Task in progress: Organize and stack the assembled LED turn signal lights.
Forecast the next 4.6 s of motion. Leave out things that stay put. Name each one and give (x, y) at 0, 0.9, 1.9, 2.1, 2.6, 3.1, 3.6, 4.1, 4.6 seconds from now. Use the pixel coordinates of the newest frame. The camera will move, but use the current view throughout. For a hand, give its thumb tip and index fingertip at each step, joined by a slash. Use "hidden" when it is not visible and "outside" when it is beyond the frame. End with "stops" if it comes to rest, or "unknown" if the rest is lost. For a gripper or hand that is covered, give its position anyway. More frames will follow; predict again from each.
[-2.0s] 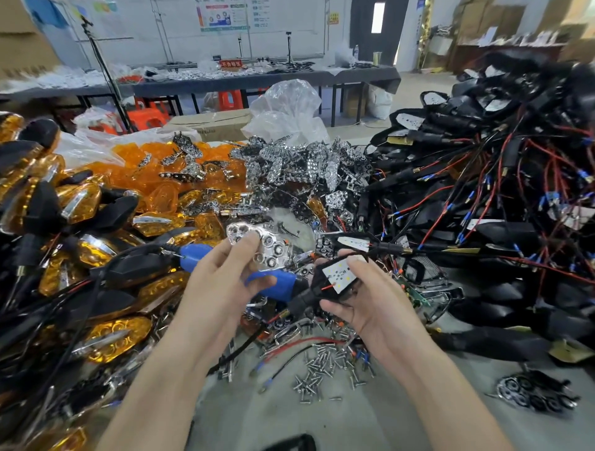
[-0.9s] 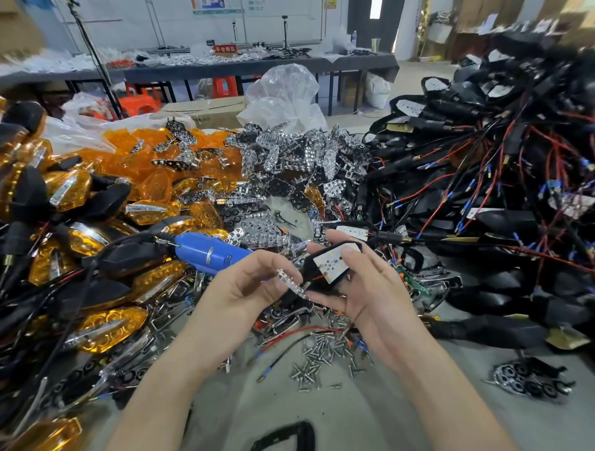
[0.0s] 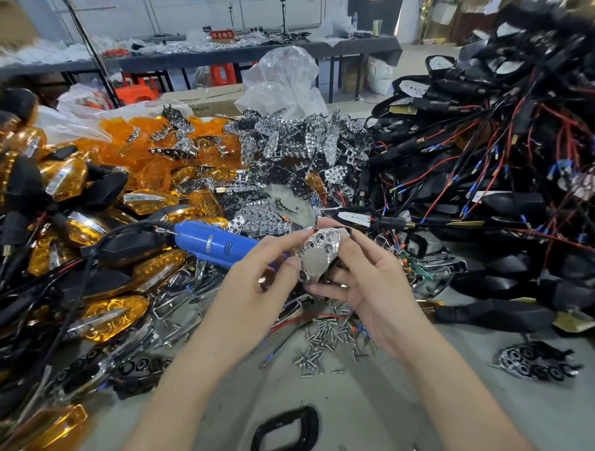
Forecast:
black turn signal housing with wires: (324, 259) (316, 258) (318, 258) (320, 258) (346, 242) (356, 237) stops
chrome LED reflector insert: (321, 251) (319, 250) (323, 252) (324, 253) (352, 237) (362, 232) stops
left hand: (296, 260)/(317, 234) (296, 254)/(312, 233) (298, 255)/(313, 232) (302, 256)/(313, 235) (306, 272)/(307, 244) (288, 269)/(284, 266) (293, 271)/(284, 278) (288, 270)/(284, 270) (288, 270)/(284, 273)
right hand: (331, 232)/(315, 221) (350, 228)/(311, 221) (353, 227)/(316, 221) (354, 227)/(318, 224) (387, 214)/(350, 207) (399, 210)/(359, 203) (401, 211)/(366, 202) (397, 211)/(362, 203) (389, 204)/(360, 201)

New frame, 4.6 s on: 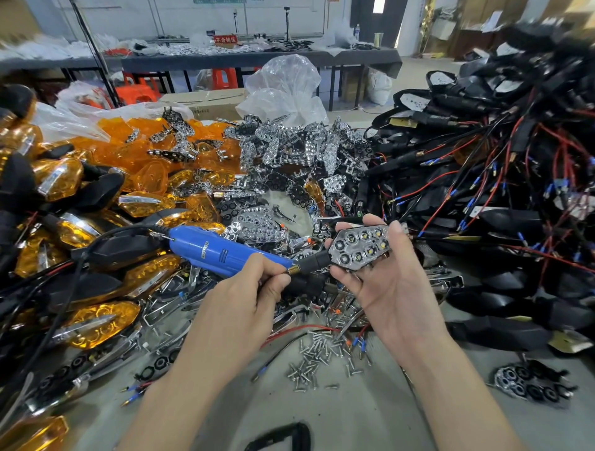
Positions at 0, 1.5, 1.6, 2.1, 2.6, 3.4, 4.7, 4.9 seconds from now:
black turn signal housing with wires: (356, 249) (351, 260) (339, 266) (313, 274) (323, 272) (347, 256) (357, 252) (357, 252)
chrome LED reflector insert: (361, 246) (357, 255) (343, 261) (318, 270) (327, 268) (353, 253) (362, 248) (362, 248)
left hand: (285, 281)/(281, 283) (295, 283)/(301, 262) (306, 281)/(308, 259) (302, 273)/(314, 256) (299, 278)/(303, 254) (282, 284)/(283, 283) (288, 285)/(286, 285) (287, 284)/(287, 284)
right hand: (389, 217)/(360, 214) (344, 247)/(340, 232) (330, 252)/(325, 238) (353, 236)/(297, 243) (359, 236)/(318, 244) (388, 224)/(345, 228) (336, 252)/(350, 232) (335, 253)/(352, 232)

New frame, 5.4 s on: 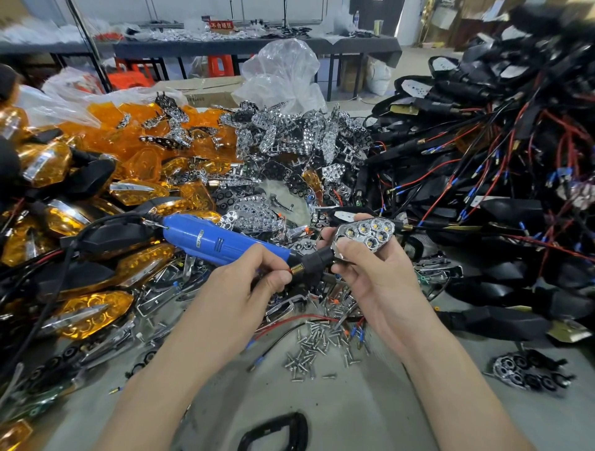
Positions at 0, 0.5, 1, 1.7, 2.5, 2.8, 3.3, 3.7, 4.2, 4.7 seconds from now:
black turn signal housing with wires: (358, 240) (341, 249) (321, 263) (316, 268) (349, 251) (349, 252) (351, 251) (348, 251) (313, 270) (313, 271)
chrome LED reflector insert: (363, 235) (345, 244) (324, 259) (319, 264) (354, 247) (354, 248) (355, 248) (354, 248) (316, 266) (315, 267)
left hand: (285, 273)/(287, 273) (300, 268)/(303, 263) (294, 265)/(299, 251) (296, 266)/(308, 271) (278, 277)/(278, 281) (279, 278)/(282, 276) (281, 279)/(284, 274) (278, 279)/(283, 279) (296, 258)/(310, 257) (295, 259)/(307, 264)
right hand: (338, 242)/(347, 220) (318, 255)/(326, 230) (344, 229)/(308, 238) (333, 226)/(304, 237) (373, 219)/(345, 223) (375, 220)/(348, 222) (377, 220)/(349, 223) (375, 223)/(345, 224) (327, 236)/(300, 240) (323, 235)/(299, 244)

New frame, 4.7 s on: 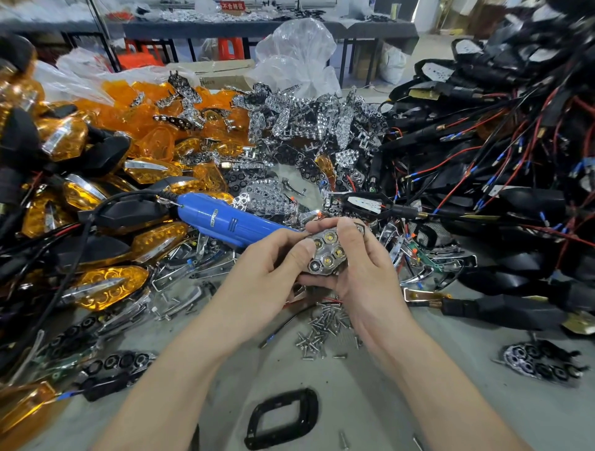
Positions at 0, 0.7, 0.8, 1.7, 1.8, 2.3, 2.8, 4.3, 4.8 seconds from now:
black turn signal housing with wires: (328, 253) (325, 250) (325, 251) (317, 251) (316, 249) (333, 236) (328, 215) (325, 233) (315, 243)
chrome LED reflector insert: (331, 249) (328, 246) (327, 247) (321, 238) (321, 236) (340, 222) hidden (329, 227) (319, 240)
left hand: (311, 240)/(322, 246) (321, 247)/(325, 235) (319, 250)/(323, 238) (292, 234)/(307, 237) (293, 229)/(304, 235) (337, 253)/(323, 224) (315, 237)/(309, 226) (309, 230)/(304, 223) (308, 244)/(314, 239)
right hand: (341, 217)/(316, 225) (340, 218)/(320, 223) (339, 221)/(320, 224) (327, 222)/(318, 209) (331, 223)/(320, 208) (355, 213)/(347, 210) (318, 233)/(312, 213) (337, 226)/(322, 222) (327, 225)/(311, 226)

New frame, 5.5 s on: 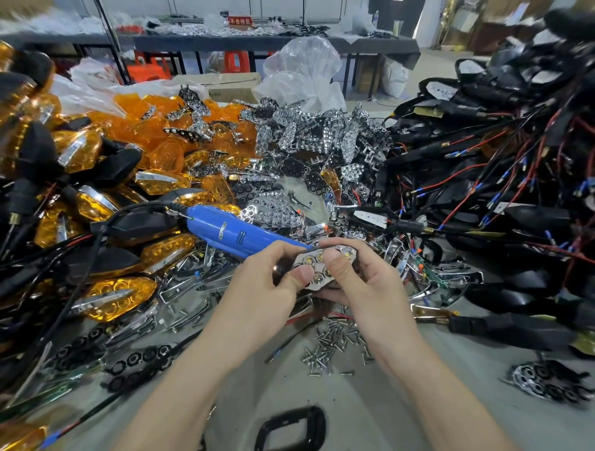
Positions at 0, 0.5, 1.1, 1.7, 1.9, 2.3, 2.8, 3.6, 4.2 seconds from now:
black turn signal housing with wires: (320, 267) (326, 262) (325, 261) (333, 262) (335, 260) (334, 266) (334, 273) (339, 264) (405, 253)
chrome LED reflector insert: (324, 266) (330, 265) (327, 259) (336, 258) (338, 256) (337, 262) (337, 269) (341, 260) (409, 249)
left hand: (309, 265)/(318, 261) (323, 259)/(333, 247) (308, 251)/(325, 252) (323, 267)/(341, 247) (325, 266)/(341, 242) (338, 275)/(344, 254) (344, 284)/(349, 268) (338, 264)/(350, 243) (341, 286)/(335, 288)
right hand: (331, 250)/(317, 246) (352, 235)/(326, 237) (353, 234)/(324, 227) (366, 233)/(336, 233) (367, 230)/(338, 229) (366, 228)/(339, 233) (361, 234)/(340, 238) (358, 229)/(333, 240) (442, 225)/(420, 227)

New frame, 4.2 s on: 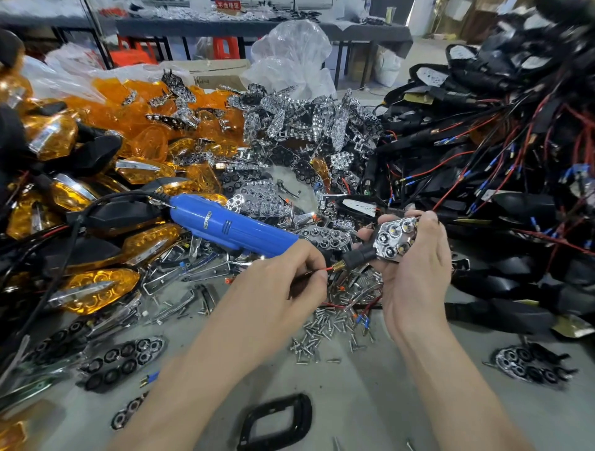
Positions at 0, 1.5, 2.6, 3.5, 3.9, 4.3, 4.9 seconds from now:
chrome LED reflector insert: (397, 237) (396, 230) (393, 233) (392, 230) (409, 235) stops
black plastic bezel frame: (275, 422) (275, 422) (275, 422) (275, 422) (275, 422) (325, 388) (335, 346)
left hand: (327, 275)/(321, 277) (329, 264)/(326, 273) (330, 267)/(323, 275) (301, 246)/(305, 234) (327, 304)/(330, 289) (367, 392)/(359, 341) (377, 327)/(376, 314)
right hand: (430, 212)/(407, 215) (402, 206)/(391, 204) (391, 211)/(385, 207) (396, 208)/(372, 213) (430, 216)/(402, 216) (432, 213)/(405, 214) (433, 208)/(414, 213)

